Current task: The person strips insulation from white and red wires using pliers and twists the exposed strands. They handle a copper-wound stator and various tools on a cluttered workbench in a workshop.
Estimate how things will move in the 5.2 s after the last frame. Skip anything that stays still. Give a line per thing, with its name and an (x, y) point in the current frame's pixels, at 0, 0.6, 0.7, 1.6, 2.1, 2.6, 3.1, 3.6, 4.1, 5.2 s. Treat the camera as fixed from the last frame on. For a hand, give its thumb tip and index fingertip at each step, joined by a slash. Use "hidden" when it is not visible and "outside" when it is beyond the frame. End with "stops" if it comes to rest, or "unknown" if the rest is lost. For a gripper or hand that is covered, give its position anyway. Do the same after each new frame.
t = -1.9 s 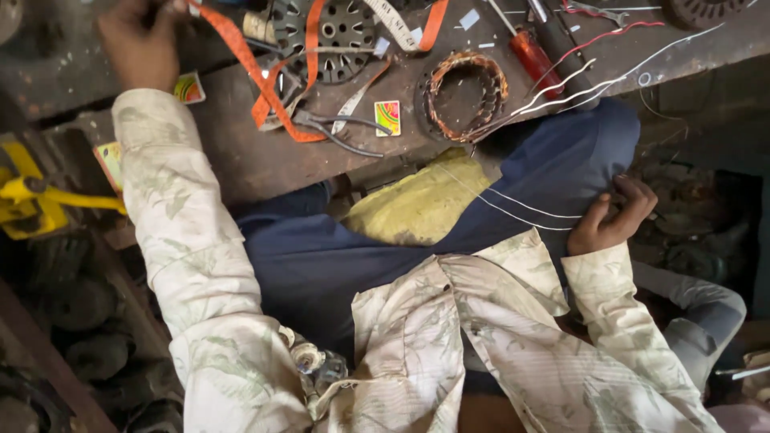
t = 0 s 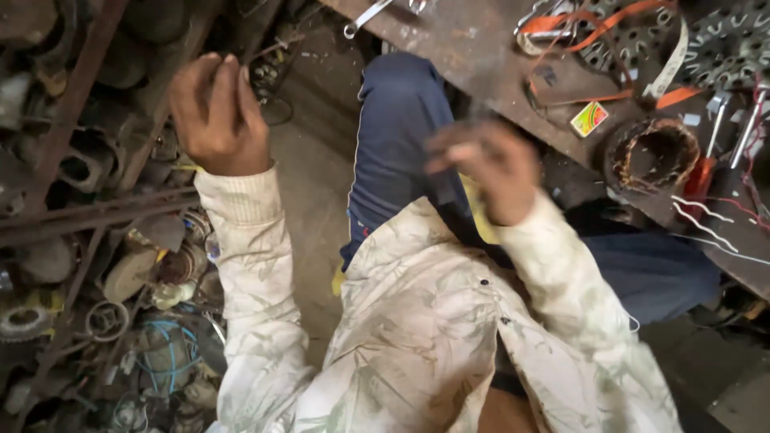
black-handled cutting pliers: (469, 130) (324, 107) (323, 101) (326, 105) (496, 95) (496, 86) (496, 77) stops
thin copper wire piece: hidden (274, 77) (274, 78) (283, 89) (259, 91) (457, 142) (515, 188) (521, 207) (534, 211) hidden
left hand: (238, 68)/(231, 61) (256, 90)/(249, 85) (256, 91)/(247, 84) (260, 105)/(251, 97) (302, 120)/(299, 110) (417, 123)/(429, 120) (505, 176)/(507, 176) (528, 191)/(530, 186) (536, 199)/(537, 194) (538, 208)/(543, 188)
right hand: (475, 156)/(460, 155) (337, 135)/(321, 150) (335, 131)/(330, 150) (332, 126)/(333, 145) (476, 98)/(485, 95) unknown

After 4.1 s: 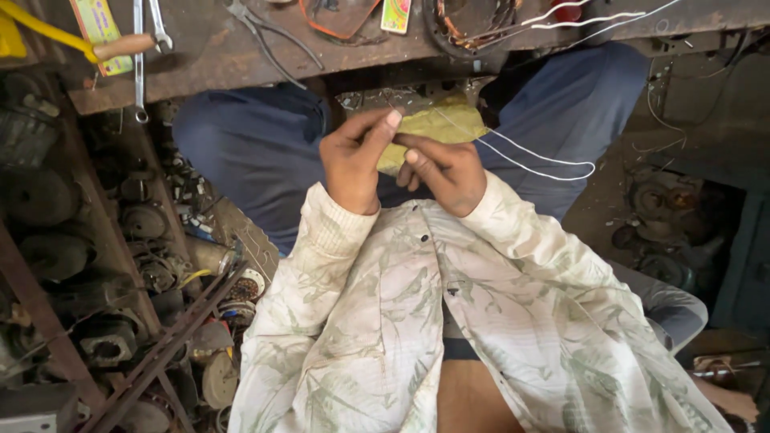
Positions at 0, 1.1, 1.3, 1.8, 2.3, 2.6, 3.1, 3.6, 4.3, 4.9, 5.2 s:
thin copper wire piece: (402, 132) hidden hidden (439, 163) (440, 177) (448, 179) (452, 177) (461, 173) hidden hidden (474, 137)
left hand: (391, 122)/(393, 114) (393, 133)/(380, 111) (393, 137)/(375, 113) (426, 166)/(425, 159) (435, 169)/(438, 160) (442, 174)/(447, 165) (441, 175)/(451, 165) (445, 175)/(458, 166) (455, 175)/(461, 169) (451, 163)/(455, 156) (449, 138)/(454, 130)
right hand: (411, 155)/(393, 139) (459, 149)/(465, 144) (454, 151)/(458, 144) (447, 167)/(454, 163) (451, 174)/(458, 169) (457, 174)/(463, 169) (461, 181)/(469, 179) (471, 180)/(478, 180) (466, 185)/(473, 176) (467, 178)/(474, 172) (497, 143)/(504, 137)

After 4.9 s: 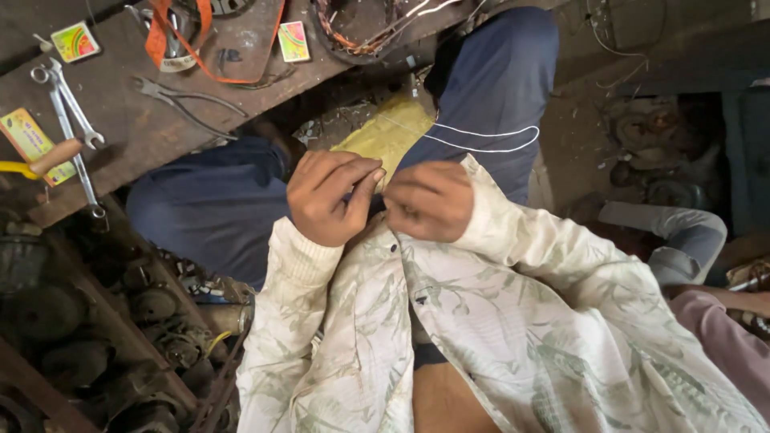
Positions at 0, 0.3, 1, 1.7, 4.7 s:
left hand: (374, 172)/(373, 165) (366, 150)/(366, 140) (345, 125)/(346, 122) (389, 152)/(395, 155) (292, 24)/(283, 21)
right hand: (397, 181)/(398, 175) (417, 138)/(419, 132) (447, 122)/(450, 117) (418, 157)/(419, 150) unknown

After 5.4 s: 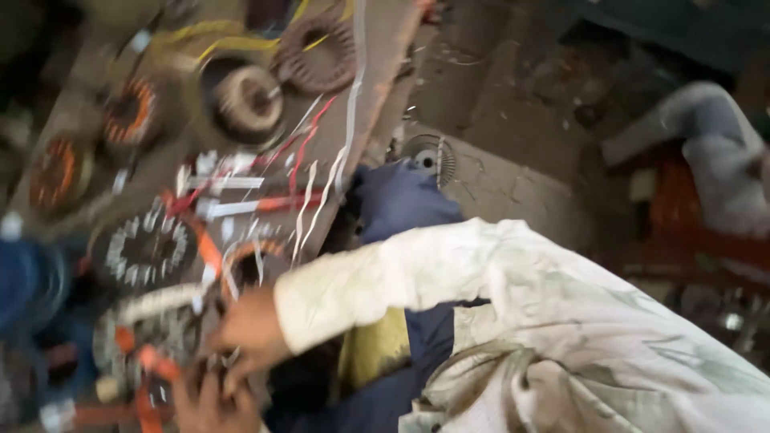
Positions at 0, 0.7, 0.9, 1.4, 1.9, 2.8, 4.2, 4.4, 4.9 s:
long white string: hidden (256, 253) (254, 251) (256, 253) (245, 243) (241, 326) (225, 323) (218, 319) (223, 310)
left hand: (225, 353)/(210, 348) (206, 356)/(190, 354) (207, 351)/(191, 348) (204, 352)/(191, 349) (208, 330)/(195, 327) (217, 362)/(201, 350) (173, 380)/(207, 347) (180, 377)/(213, 345) (183, 373)/(191, 356)
right hand: (232, 384)/(217, 355) (193, 389)/(186, 372) (196, 386)/(186, 368) (196, 366)/(180, 345) (185, 345)/(196, 346) (222, 304)/(230, 303) (221, 318)/(219, 327) (225, 331)/(228, 327) (232, 319)/(230, 316)

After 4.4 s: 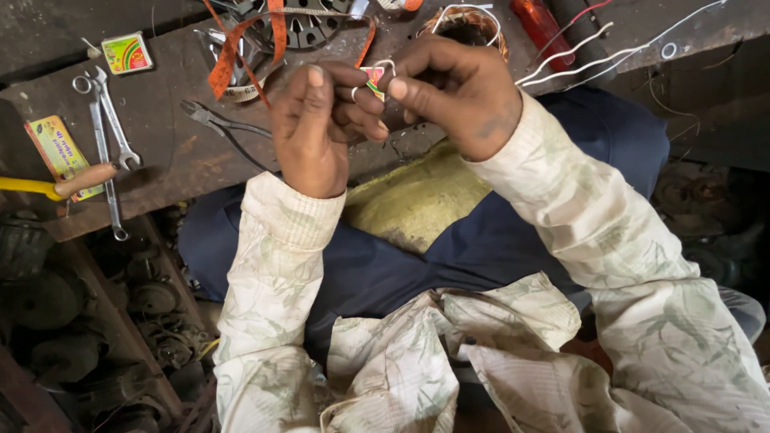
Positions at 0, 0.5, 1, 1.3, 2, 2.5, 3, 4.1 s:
black-handled cutting pliers: (224, 126) (224, 126) (224, 126) (224, 126) (224, 126) (224, 126) hidden (387, 144)
thin copper wire piece: hidden (364, 68) (336, 85) (321, 95) (309, 101) hidden hidden hidden
long white string: (387, 66) (393, 63) (373, 105) (373, 118) (398, 98) (422, 99) (389, 92) (389, 92)
left hand: (312, 75)/(354, 82) (332, 78)/(341, 69) (298, 72)/(352, 77) (263, 68)/(293, 45) (210, 85)/(244, 119) (172, 75)/(192, 96) (181, 61)/(202, 75) (170, 63)/(201, 84)
right hand: (399, 88)/(393, 85) (406, 83)/(397, 76) (391, 101)/(382, 110) (385, 115)/(378, 133) (427, 90)/(412, 112) (428, 73)/(435, 52) (282, 151)/(266, 121) (431, 182)/(432, 176)

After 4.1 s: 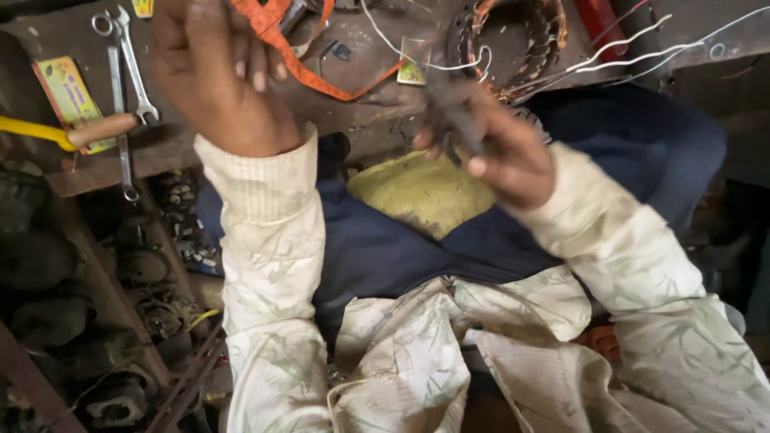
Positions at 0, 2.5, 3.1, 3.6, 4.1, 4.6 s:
black-handled cutting pliers: (452, 114) hidden hidden outside stops
long white string: (403, 53) (485, 119) (561, 149) (598, 209) (632, 143) hidden
left hand: (201, 2)/(233, 31) (384, 122)/(354, 123) (186, 83)/(201, 78) (307, 125)/(301, 119) (284, 74)/(283, 83) unknown
right hand: (467, 165)/(467, 159) (487, 183)/(473, 97) outside (737, 226)/outside (403, 100)/(381, 104) (401, 99)/(389, 63)

